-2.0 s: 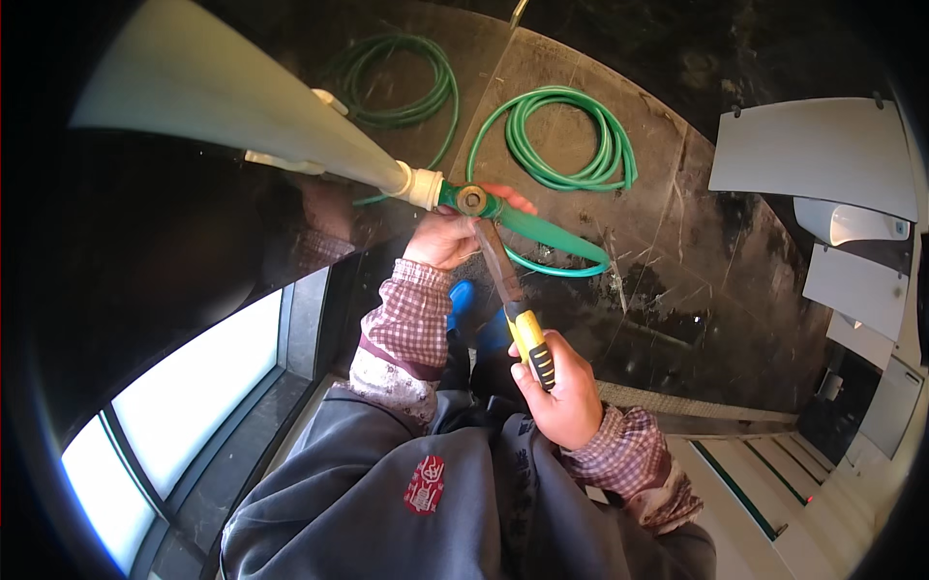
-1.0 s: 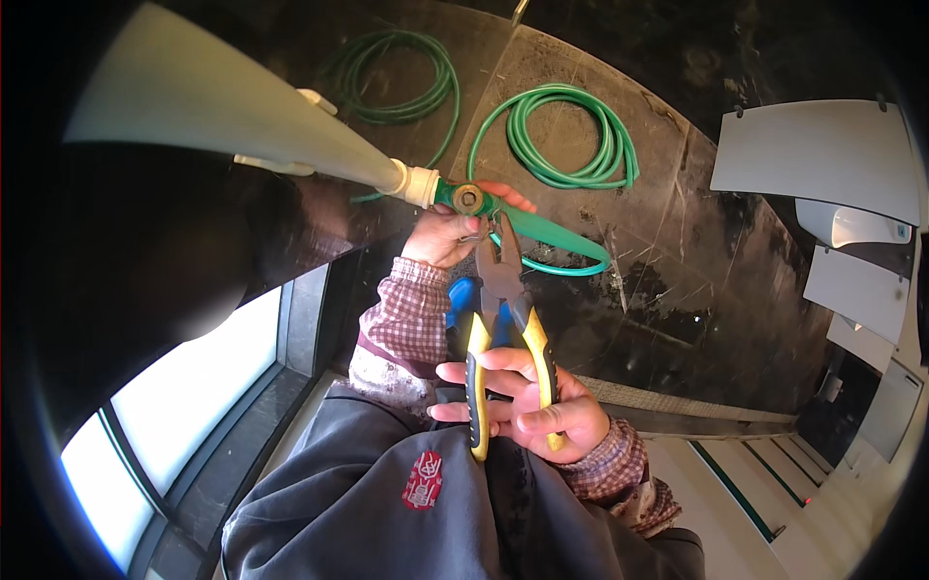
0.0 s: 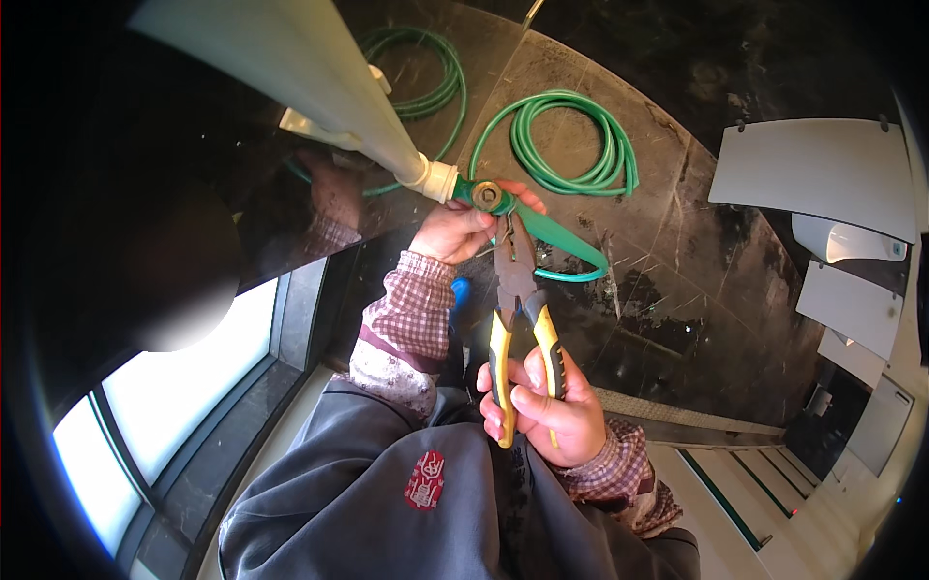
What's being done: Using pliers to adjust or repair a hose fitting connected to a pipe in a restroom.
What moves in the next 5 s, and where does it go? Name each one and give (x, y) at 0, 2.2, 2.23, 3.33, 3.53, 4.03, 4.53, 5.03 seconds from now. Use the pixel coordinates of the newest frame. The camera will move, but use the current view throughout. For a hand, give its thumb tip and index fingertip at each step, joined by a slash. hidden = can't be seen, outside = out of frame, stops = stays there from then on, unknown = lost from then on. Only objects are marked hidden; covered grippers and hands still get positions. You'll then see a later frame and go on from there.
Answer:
pliers with yellow and black handles: (520, 312) (533, 323) (530, 326) (618, 331) (613, 329) (603, 319) (573, 309) (552, 349)
left hand: (483, 222)/(522, 187) (477, 220)/(512, 186) (477, 219)/(513, 185) (506, 215)/(523, 186) (510, 217)/(526, 185) (498, 222)/(516, 189) (518, 402)/(527, 391) (478, 437)/(481, 407)
right hand: (517, 396)/(543, 386) (547, 387)/(558, 366) (544, 391)/(554, 370) (593, 391)/(609, 373) (590, 392)/(605, 374) (582, 382)/(596, 366) (542, 402)/(551, 350) (559, 447)/(566, 405)

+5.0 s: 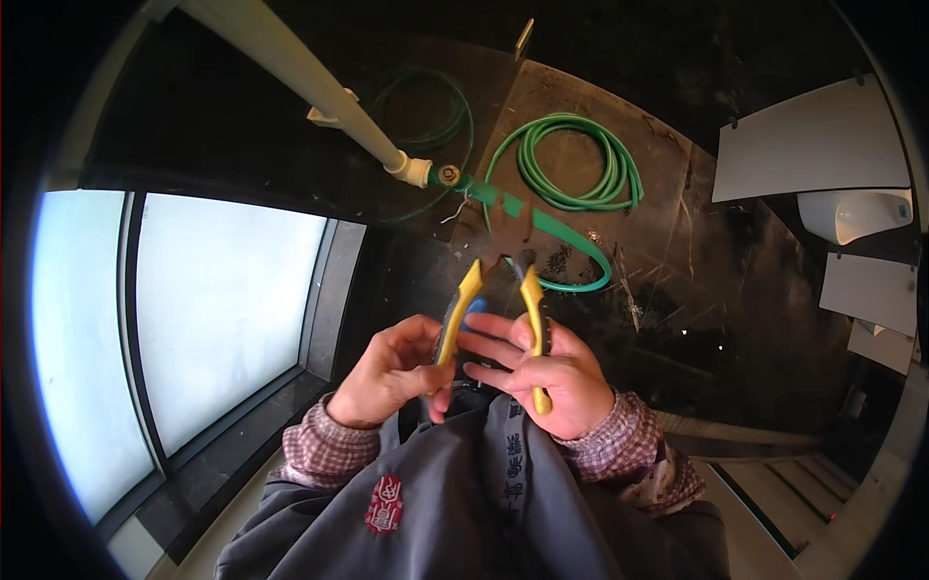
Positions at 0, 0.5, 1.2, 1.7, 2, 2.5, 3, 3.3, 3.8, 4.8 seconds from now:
pliers with yellow and black handles: (504, 287) (455, 273) (457, 264) (461, 269) (466, 273) (469, 271) (472, 276) (513, 280) (490, 299) (468, 265)
left hand: (447, 371)/(451, 345) (398, 360)/(398, 303) (396, 349)/(401, 293) (424, 363)/(419, 301) (438, 363)/(428, 319) (444, 362)/(421, 341) (465, 365)/(456, 343) (489, 367)/(489, 325) (443, 369)/(464, 305) (424, 296)/(436, 280)
right hand: (513, 373)/(516, 333) (465, 338)/(453, 294) (495, 275)/(462, 262) (493, 276)/(454, 276) (486, 283)/(460, 279) (470, 280)/(449, 256) (445, 300)/(458, 265) (480, 325)/(507, 272) (502, 375)/(479, 296) (489, 260)/(463, 251)

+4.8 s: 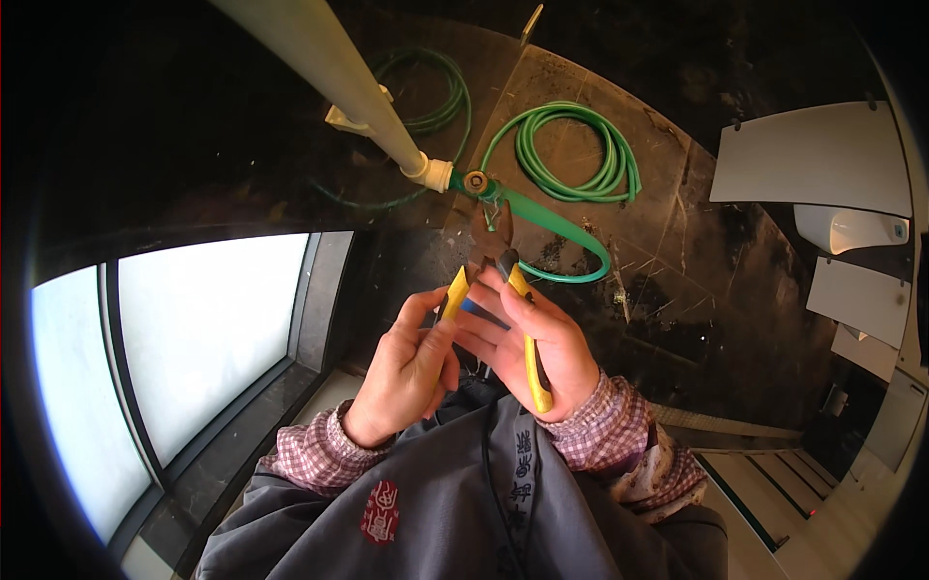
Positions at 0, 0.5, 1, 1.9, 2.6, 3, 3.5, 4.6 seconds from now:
left hand: (442, 321)/(450, 298) (450, 319)/(458, 280) (455, 338)/(454, 293) (449, 343)/(445, 294) (470, 341)/(464, 297) (477, 345)/(462, 295) (497, 380)/(461, 291) (480, 208)/(499, 180)
right hand: (513, 288)/(480, 269) (530, 266)/(481, 266) (517, 283)/(477, 273) (500, 349)/(474, 281) (490, 307)/(482, 282) (500, 298)/(483, 287) (486, 286)/(482, 287) (514, 275)/(467, 272)

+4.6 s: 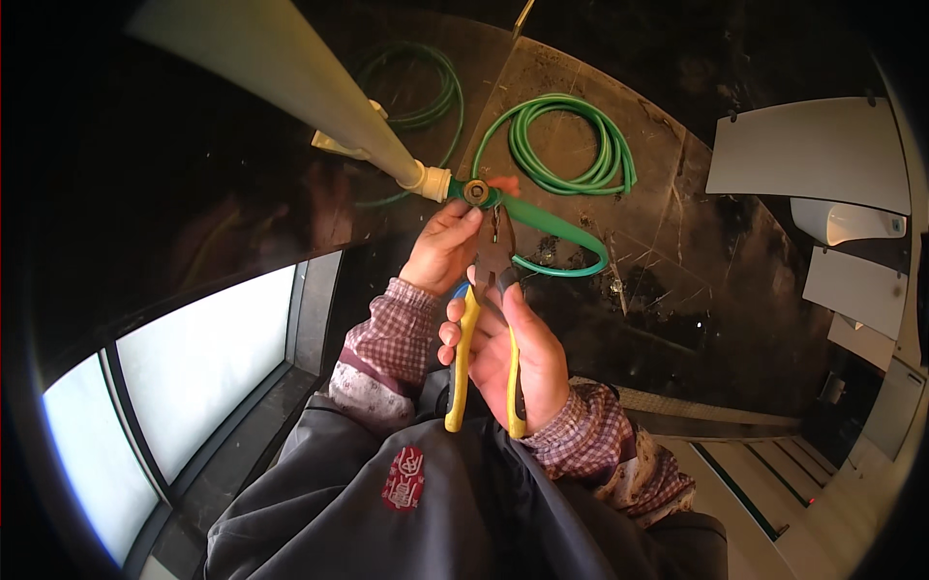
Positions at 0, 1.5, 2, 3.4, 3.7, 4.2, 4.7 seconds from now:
pliers with yellow and black handles: (491, 302) (518, 287) (550, 339) (506, 298) stops
left hand: (481, 211)/(499, 179) (485, 200)/(505, 178) (483, 214)/(500, 194) (463, 360)/(495, 370) (470, 355)/(501, 368) (480, 359)/(510, 370) (481, 359)/(516, 367)
right hand: (523, 286)/(471, 283) (512, 317)/(540, 265) (559, 357)/(564, 328) (538, 273)/(508, 282) (547, 258)/(502, 280) (540, 266)/(501, 277) (527, 272)/(502, 284)

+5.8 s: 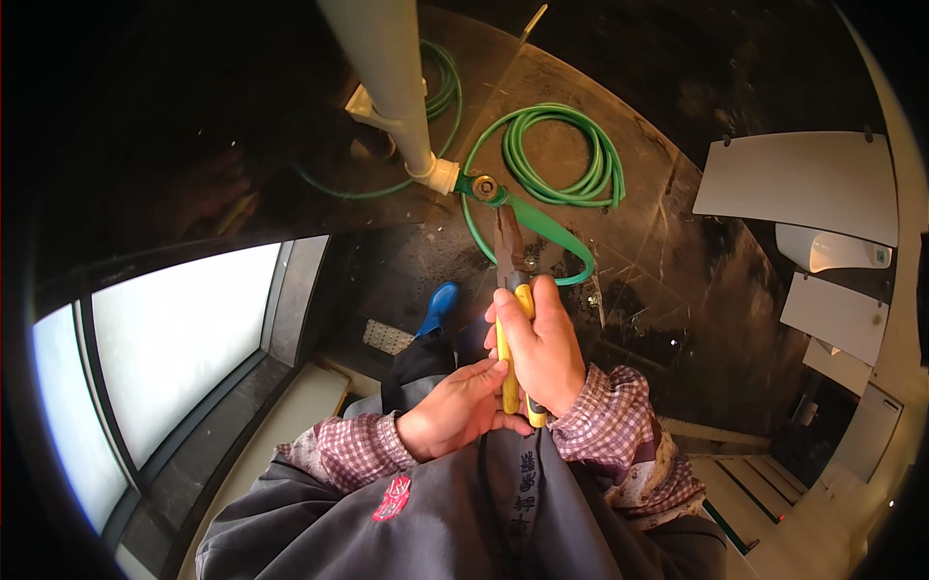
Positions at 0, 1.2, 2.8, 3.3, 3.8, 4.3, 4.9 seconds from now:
pliers with yellow and black handles: (515, 302) (513, 314) (503, 299) (521, 313) (554, 362) (546, 332) (554, 311)
left hand: (502, 359)/(534, 371) (534, 421)/(547, 373) (511, 424)/(554, 386) (551, 420)/(585, 390) (491, 234)/(490, 196) (490, 221)/(513, 188) (470, 213)/(498, 178)
right hand: (500, 295)/(511, 307) (489, 305)/(505, 296) (488, 308)/(519, 293) (520, 336)/(544, 307) (554, 380)/(530, 344) (551, 375)/(523, 326) (561, 357)/(528, 308)

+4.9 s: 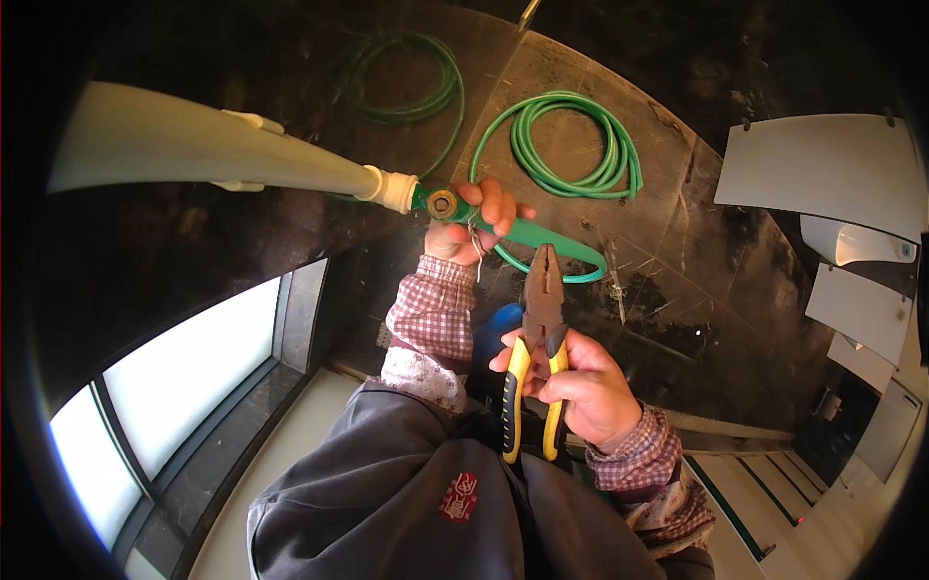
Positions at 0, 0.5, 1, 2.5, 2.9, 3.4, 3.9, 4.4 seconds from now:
pliers with yellow and black handles: (540, 342) (518, 327) (545, 321) (488, 341) (496, 331) (501, 333) (497, 332) (477, 330)
left hand: (445, 240)/(474, 199) (454, 236)/(484, 199) (452, 225)/(478, 205) (441, 401)/(476, 423) (450, 396)/(482, 415) (465, 399)/(500, 419) (490, 425)/(510, 407) (516, 460)/(463, 396)
right hand: (546, 391)/(512, 339) (524, 381)/(494, 317) (541, 373)/(523, 295) (511, 350)/(470, 319) (507, 333)/(473, 308) (511, 336)/(479, 305) (487, 336)/(480, 313) (468, 318)/(464, 316)

